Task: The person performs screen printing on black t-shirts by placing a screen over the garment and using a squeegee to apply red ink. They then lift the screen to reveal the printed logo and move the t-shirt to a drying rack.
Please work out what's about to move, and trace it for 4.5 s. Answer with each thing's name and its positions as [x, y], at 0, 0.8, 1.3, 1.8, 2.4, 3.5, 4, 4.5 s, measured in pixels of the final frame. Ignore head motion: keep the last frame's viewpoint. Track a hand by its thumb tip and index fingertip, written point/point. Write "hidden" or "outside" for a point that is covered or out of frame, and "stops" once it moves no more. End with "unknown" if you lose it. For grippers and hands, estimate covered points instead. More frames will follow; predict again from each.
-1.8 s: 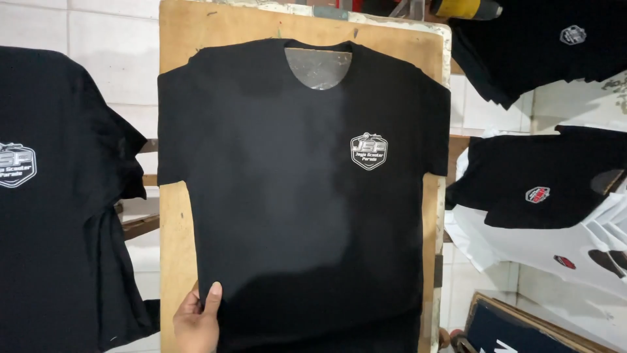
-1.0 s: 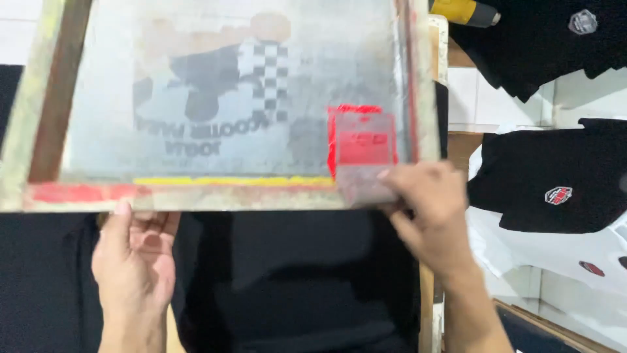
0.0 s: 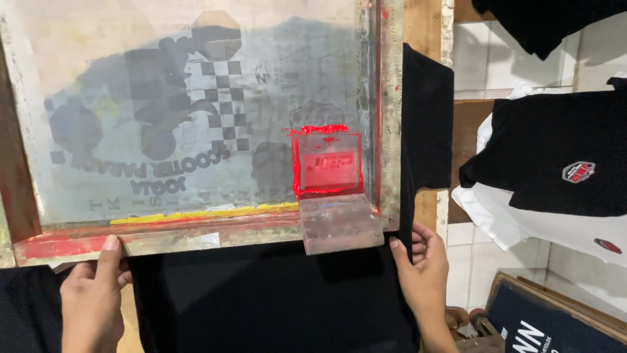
wooden-framed printing screen: [201, 108] [205, 113] [206, 117] stops
left hand: [110, 237]/[122, 258] [112, 240]/[120, 264] [112, 240]/[118, 262] [111, 241]/[117, 272] [110, 244]/[109, 270] [117, 241]/[118, 266] [125, 244]/[118, 271] [162, 259]/[123, 286]
right hand: [395, 240]/[413, 222] [391, 229]/[402, 225] [389, 228]/[401, 226] [386, 229]/[400, 228] [386, 228]/[399, 226] [392, 230]/[404, 229] [390, 228]/[402, 228] [388, 227]/[402, 229]

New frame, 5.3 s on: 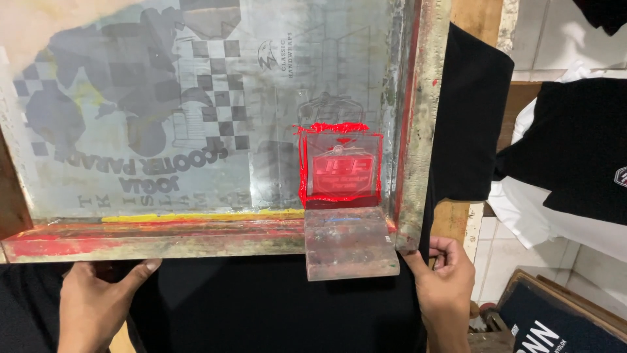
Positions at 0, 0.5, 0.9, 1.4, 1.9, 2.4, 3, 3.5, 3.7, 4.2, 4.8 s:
left hand: [154, 262]/[120, 284] [154, 260]/[112, 291] [153, 261]/[108, 291] [156, 265]/[135, 284] [155, 265]/[117, 280] [154, 265]/[118, 288] [154, 266]/[117, 277] [154, 266]/[114, 280] [154, 265]/[112, 280] [155, 265]/[118, 280] [155, 264]/[118, 281]

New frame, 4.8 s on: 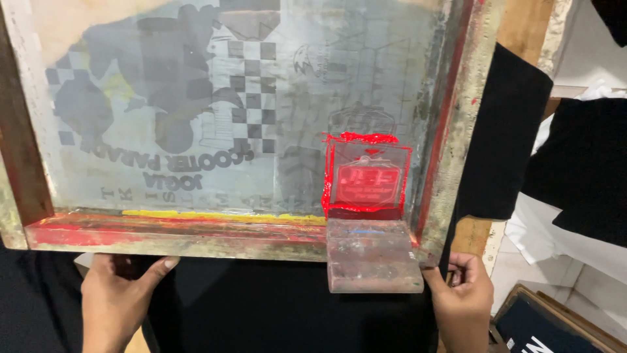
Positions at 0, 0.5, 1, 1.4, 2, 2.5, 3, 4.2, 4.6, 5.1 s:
left hand: [170, 259]/[132, 273] [171, 259]/[132, 258] [170, 259]/[134, 262] [170, 260]/[134, 264] [169, 259]/[131, 274] stops
right hand: [425, 261]/[441, 258] [428, 263]/[441, 258] [426, 260]/[440, 258] [424, 259]/[441, 258] [423, 255]/[440, 256] [423, 257]/[439, 257] [417, 277]/[448, 249] [426, 267]/[450, 246] [425, 269]/[450, 246] [415, 281]/[448, 249]

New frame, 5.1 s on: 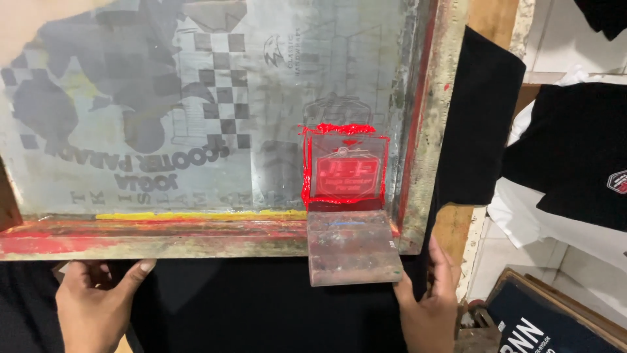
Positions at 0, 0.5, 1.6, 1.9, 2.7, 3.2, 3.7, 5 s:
black t-shirt on a board: [276, 273] [279, 270] [255, 285] [255, 285] [255, 285] [255, 285] [267, 294] outside
wooden-framed printing screen: [206, 100] [214, 101] [221, 91] [222, 92] [217, 97] [208, 86] [206, 65] outside
small translucent squeegee: [353, 248] [353, 248] [350, 213] [351, 211] [346, 226] [350, 256] stops
left hand: [146, 261]/[109, 282] [148, 261]/[110, 276] [76, 241]/[86, 261] [79, 241]/[86, 253] [79, 242]/[86, 251] [60, 249]/[75, 262] [50, 286]/[65, 263] unknown
right hand: [399, 271]/[430, 237] [395, 264]/[434, 237] [359, 236]/[349, 211] [361, 231]/[355, 212] [363, 246]/[343, 220] [437, 288]/[457, 257] [407, 262]/[404, 257] outside

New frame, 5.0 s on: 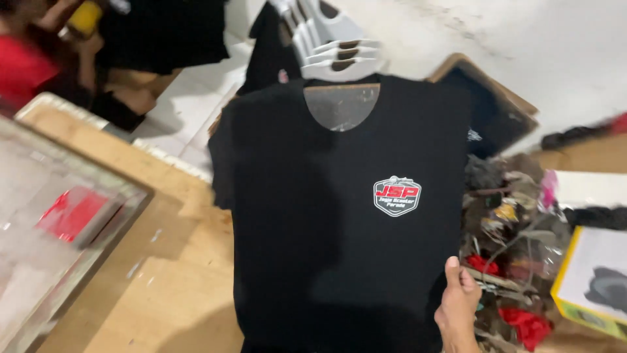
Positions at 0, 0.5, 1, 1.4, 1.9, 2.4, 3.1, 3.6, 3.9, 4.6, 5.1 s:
black t-shirt on a board: [345, 216] [395, 183] [362, 155] [311, 115] [285, 121] [275, 102] [335, 38] [354, 33] [378, 27] [449, 65] [382, 142]
right hand: [453, 258]/[455, 284] [515, 286]/[502, 306] [482, 220]/[476, 239] [445, 144]/[445, 162] [427, 128]/[429, 150] [422, 116]/[425, 138] [443, 54]/[446, 74] [449, 64]/[446, 77] [465, 67]/[468, 85] [506, 33]/outside [443, 122]/[432, 128]

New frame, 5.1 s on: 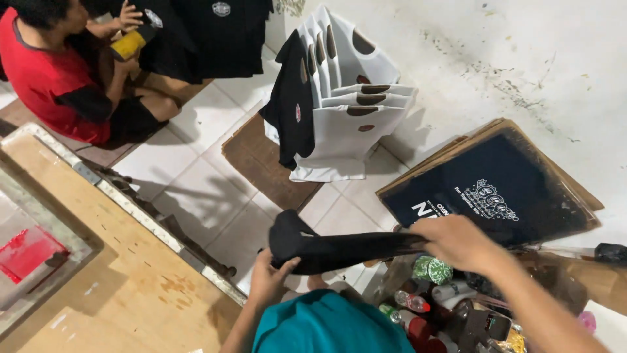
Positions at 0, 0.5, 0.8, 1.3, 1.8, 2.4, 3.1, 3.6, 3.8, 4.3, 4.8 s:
black t-shirt on a board: [348, 248] [325, 216] [334, 192] [342, 159] [335, 151] stops
left hand: [294, 258]/[289, 248] [216, 277]/[187, 269] [228, 284]/[188, 282] [241, 280]/[195, 304] [226, 307]/[225, 287] [239, 302]/[210, 299] [241, 299]/[199, 298] [240, 302]/[195, 318] [241, 300]/[194, 318] [243, 292]/[194, 304] [192, 335]/[175, 332]
right hand: [430, 241]/[417, 243] [374, 211]/[372, 207] [369, 181]/[364, 175] [360, 148]/[360, 150] [355, 137]/[354, 138] [358, 135]/[352, 136] [355, 130]/[344, 128] [357, 128]/[343, 129] [357, 126]/[351, 128] [346, 176]/[346, 169] [332, 234]/[332, 226]

